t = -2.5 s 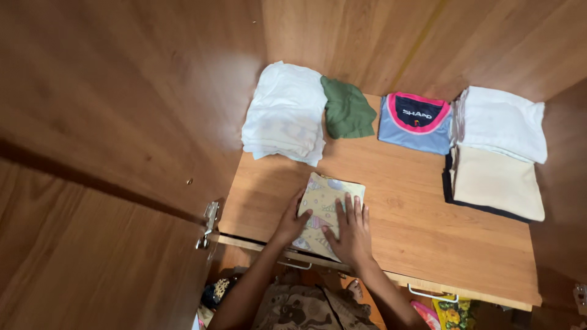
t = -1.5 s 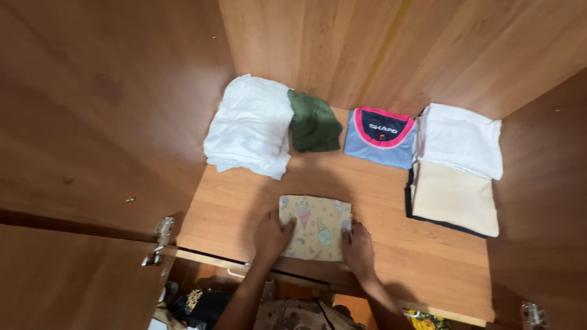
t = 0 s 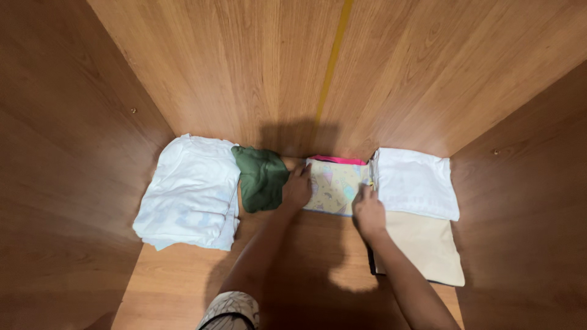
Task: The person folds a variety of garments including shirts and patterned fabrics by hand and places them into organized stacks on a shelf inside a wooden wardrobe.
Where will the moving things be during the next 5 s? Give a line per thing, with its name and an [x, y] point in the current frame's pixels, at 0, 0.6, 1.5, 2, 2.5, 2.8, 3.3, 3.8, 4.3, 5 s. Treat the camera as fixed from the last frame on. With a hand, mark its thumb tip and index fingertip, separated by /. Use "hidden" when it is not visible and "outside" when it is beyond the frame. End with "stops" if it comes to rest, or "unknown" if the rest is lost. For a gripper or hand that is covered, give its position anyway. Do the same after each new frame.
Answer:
green sleeveless shirt: [261, 179] [261, 179] [261, 179] [260, 175] [289, 259] [268, 323] [309, 329] outside outside outside
left hand: [308, 179]/[310, 162] [318, 180]/[315, 157] [331, 189]/[330, 172] [274, 193]/[259, 170] [273, 279]/[277, 262] outside outside outside outside outside
right hand: [360, 201]/[362, 192] [345, 213]/[351, 188] [338, 187]/[341, 170] [325, 189]/[330, 168] [322, 286]/[319, 275] outside/[328, 319] outside/[377, 324] outside outside outside

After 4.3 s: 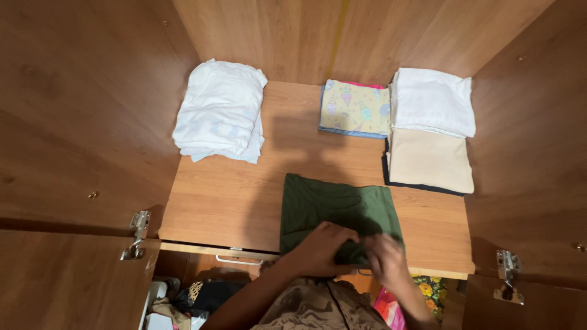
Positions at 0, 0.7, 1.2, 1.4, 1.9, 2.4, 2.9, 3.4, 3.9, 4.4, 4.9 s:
green sleeveless shirt: [339, 218] [367, 237] [379, 98] [358, 119] [321, 206] [313, 199] [317, 212] [313, 222] [310, 210] [313, 202] [310, 205]
left hand: [351, 274]/[355, 241] [335, 283]/[319, 258] [210, 40]/[197, 29] [159, 99]/[144, 85] [212, 246]/[214, 234] [249, 191]/[240, 169] [207, 254]/[188, 249] [192, 245]/[184, 238] [179, 246]/[185, 240] [287, 220]/[277, 207] [273, 211]/[262, 209]
right hand: [371, 251]/[368, 241] [415, 288]/[414, 271] [583, 115]/[580, 101] [557, 190]/[555, 173] [410, 293]/[403, 277] [374, 219]/[385, 199] [381, 277]/[392, 270] [422, 282]/[434, 263] [414, 239]/[415, 245] [405, 225]/[409, 225] [395, 228]/[401, 227]

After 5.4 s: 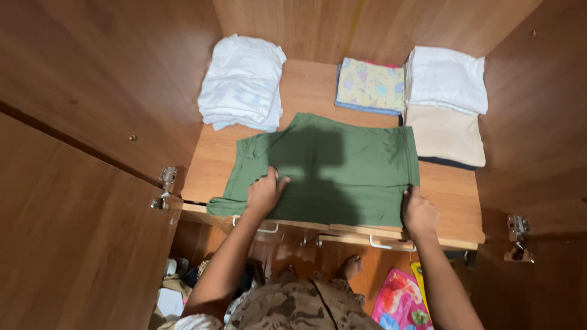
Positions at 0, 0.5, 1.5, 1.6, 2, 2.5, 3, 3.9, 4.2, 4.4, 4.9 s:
green sleeveless shirt: [321, 174] [322, 177] [330, 163] [324, 163] [319, 173] [319, 182] [317, 183] [311, 179] stops
left hand: [287, 179]/[273, 176] [216, 224]/[218, 212] [270, 153]/[266, 134] [263, 159]/[258, 139] [287, 137]/[281, 129] [286, 146]/[289, 136] [276, 161]/[284, 145] [225, 141]/[228, 135] [229, 136]/[235, 127] [226, 149]/[223, 137] [223, 178]/[213, 176]
right hand: [405, 192]/[413, 193] [408, 194]/[416, 199] [394, 194]/[407, 176] [391, 194]/[402, 176] [399, 148]/[398, 128] [410, 173]/[409, 166] [402, 197]/[399, 188] [360, 170]/[367, 159] [301, 164]/[300, 160] [305, 169]/[304, 165] [354, 170]/[360, 157]

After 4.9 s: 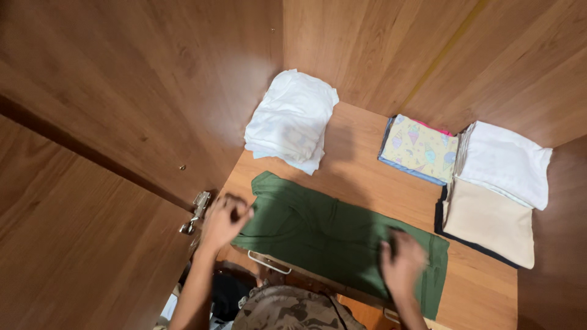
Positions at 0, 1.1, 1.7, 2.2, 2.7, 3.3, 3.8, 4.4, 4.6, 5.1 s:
green sleeveless shirt: [339, 243] [350, 241] [351, 250] [349, 248] [347, 247] [348, 246] [348, 245] [357, 246] [335, 235] [338, 236]
left hand: [250, 215]/[240, 210] [261, 217]/[258, 200] [317, 238]/[313, 226] [311, 242]/[308, 238] [322, 224]/[324, 210] [311, 205]/[317, 189] [293, 196]/[298, 177] [295, 202]/[307, 200] [312, 204]/[324, 209] [324, 229]/[327, 203]
right hand: [384, 243]/[393, 231] [443, 257]/[457, 254] [440, 278]/[455, 274] [441, 308]/[445, 302] [434, 280]/[440, 275] [419, 258]/[436, 245] [437, 267]/[463, 280] [434, 253]/[448, 247] [340, 216]/[349, 209] [391, 262]/[402, 258]

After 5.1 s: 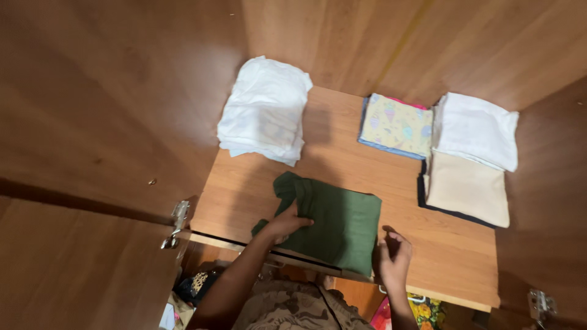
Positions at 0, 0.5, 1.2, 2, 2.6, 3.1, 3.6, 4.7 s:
green sleeveless shirt: [328, 225] [358, 237] [353, 235] [314, 210] [292, 213] [302, 221] [335, 218] [362, 219]
left hand: [314, 221]/[313, 194] [453, 275]/[461, 240] [352, 242]/[346, 213] [289, 189]/[307, 198] [274, 207]/[278, 190] [277, 214]/[280, 186] [330, 207]/[331, 192] [327, 203]/[324, 197]
right hand: [384, 241]/[393, 235] [487, 266]/[459, 242] [397, 262]/[412, 255] [298, 217]/[305, 211] [307, 224]/[319, 200] [340, 202]/[346, 199] [352, 203]/[358, 197] [389, 201]/[389, 202]

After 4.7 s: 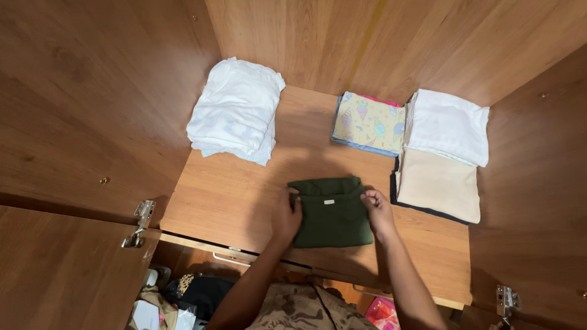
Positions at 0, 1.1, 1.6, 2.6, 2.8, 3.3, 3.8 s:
green sleeveless shirt: [330, 213] [369, 118] [373, 107] [365, 111] stops
white garment with faint blue print: [236, 107] [236, 107] [236, 107] [226, 103] [232, 103] [256, 149] [319, 228]
left hand: [298, 199]/[295, 192] [356, 95]/[339, 80] [365, 102]/[368, 88] [207, 149]/[202, 142] [213, 145]/[213, 139] [188, 167]/[219, 160] [266, 217]/[278, 206]
right hand: [362, 194]/[362, 195] [395, 109]/[408, 100] [390, 103]/[395, 86] [224, 139]/[218, 125] [211, 134]/[207, 120] [305, 164]/[295, 150] [279, 218]/[292, 199]

